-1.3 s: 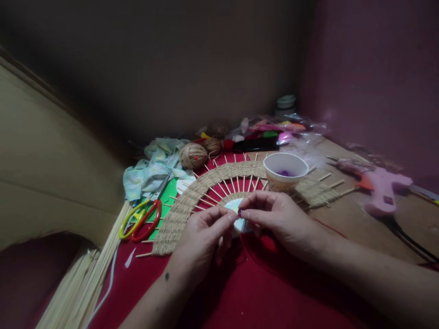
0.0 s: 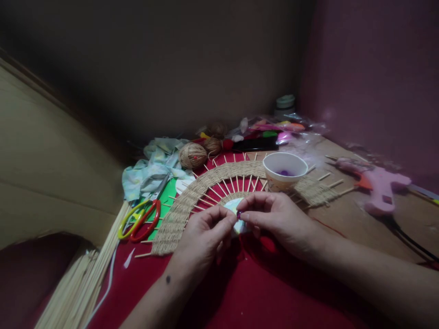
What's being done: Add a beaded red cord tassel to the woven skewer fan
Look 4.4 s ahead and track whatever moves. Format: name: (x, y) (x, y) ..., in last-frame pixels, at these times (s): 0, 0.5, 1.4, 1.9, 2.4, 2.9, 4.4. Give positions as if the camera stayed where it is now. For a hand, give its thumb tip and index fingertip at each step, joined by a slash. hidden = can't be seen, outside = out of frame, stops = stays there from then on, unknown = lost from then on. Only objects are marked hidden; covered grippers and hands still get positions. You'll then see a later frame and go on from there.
left hand: (238, 214)/(237, 226) (239, 216)/(234, 227) (235, 210)/(234, 227) (240, 223)/(233, 228) (241, 223)/(235, 228) (244, 225)/(238, 226) (238, 216)/(237, 229)

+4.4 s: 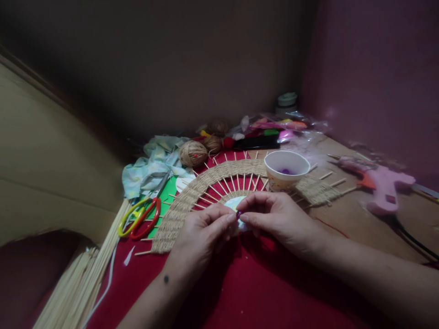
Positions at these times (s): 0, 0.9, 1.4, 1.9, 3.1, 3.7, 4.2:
thin red cord: (237, 227) (244, 235) (247, 238) (245, 232) (243, 208) (250, 222) (253, 184)
left hand: (238, 215)/(237, 227) (237, 219)/(241, 214) (238, 219)/(242, 215) (238, 220)/(242, 216) (233, 216)/(238, 215) (250, 218)/(252, 201) (248, 194)/(252, 199)
right hand: (240, 220)/(240, 216) (239, 218)/(241, 212) (240, 211)/(247, 221) (243, 207)/(252, 216) (266, 165)/(276, 174) (250, 167)/(256, 176) (269, 148)/(272, 151)

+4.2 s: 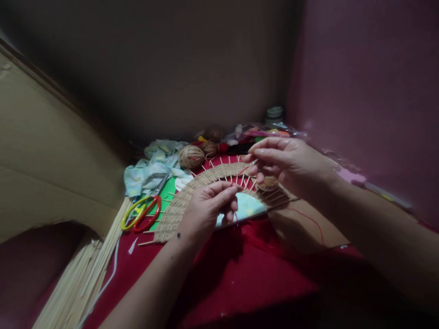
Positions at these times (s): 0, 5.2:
thin red cord: (241, 179) (238, 210)
left hand: (238, 187)/(241, 192) (233, 207)/(233, 209)
right hand: (253, 152)/(255, 154) (305, 205)/(278, 193)

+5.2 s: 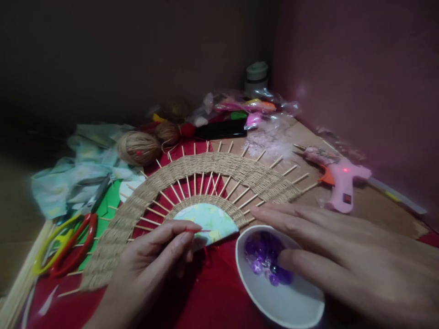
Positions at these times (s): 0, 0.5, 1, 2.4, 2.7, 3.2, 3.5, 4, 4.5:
right hand: (291, 241)/(252, 218) (285, 239)/(250, 205) (280, 247)/(255, 254) (281, 245)/(238, 228) (278, 244)/(237, 222) (289, 244)/(247, 225) (279, 247)/(254, 250) (296, 226)/(254, 194) (287, 234)/(253, 213)

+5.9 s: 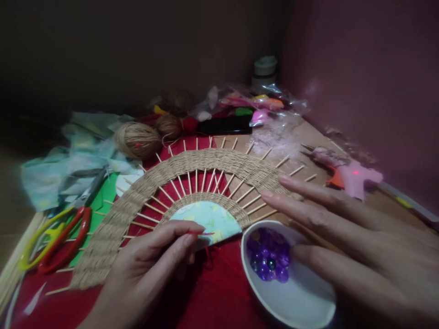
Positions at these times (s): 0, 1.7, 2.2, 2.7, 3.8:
paper cup of purple beads: (288, 274) (287, 273) (284, 274) (295, 267) (268, 259)
left hand: (191, 238)/(199, 234) (191, 241)/(201, 235) (192, 239)/(201, 234) (199, 238)/(207, 240) (198, 239)/(208, 244)
right hand: (308, 239)/(263, 204) (330, 249)/(279, 242) (305, 265)/(277, 268) (314, 267)/(269, 246) (303, 277)/(262, 260)

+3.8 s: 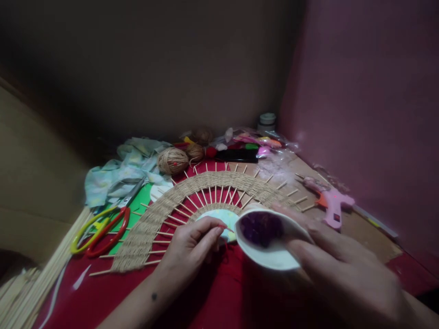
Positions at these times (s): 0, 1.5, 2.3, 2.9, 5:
paper cup of purple beads: (273, 239) (280, 267) (285, 257) (280, 263) hidden
right hand: (295, 248)/(270, 241) (303, 287)/(279, 268) (306, 262)/(289, 255) (266, 253)/(274, 256) unknown

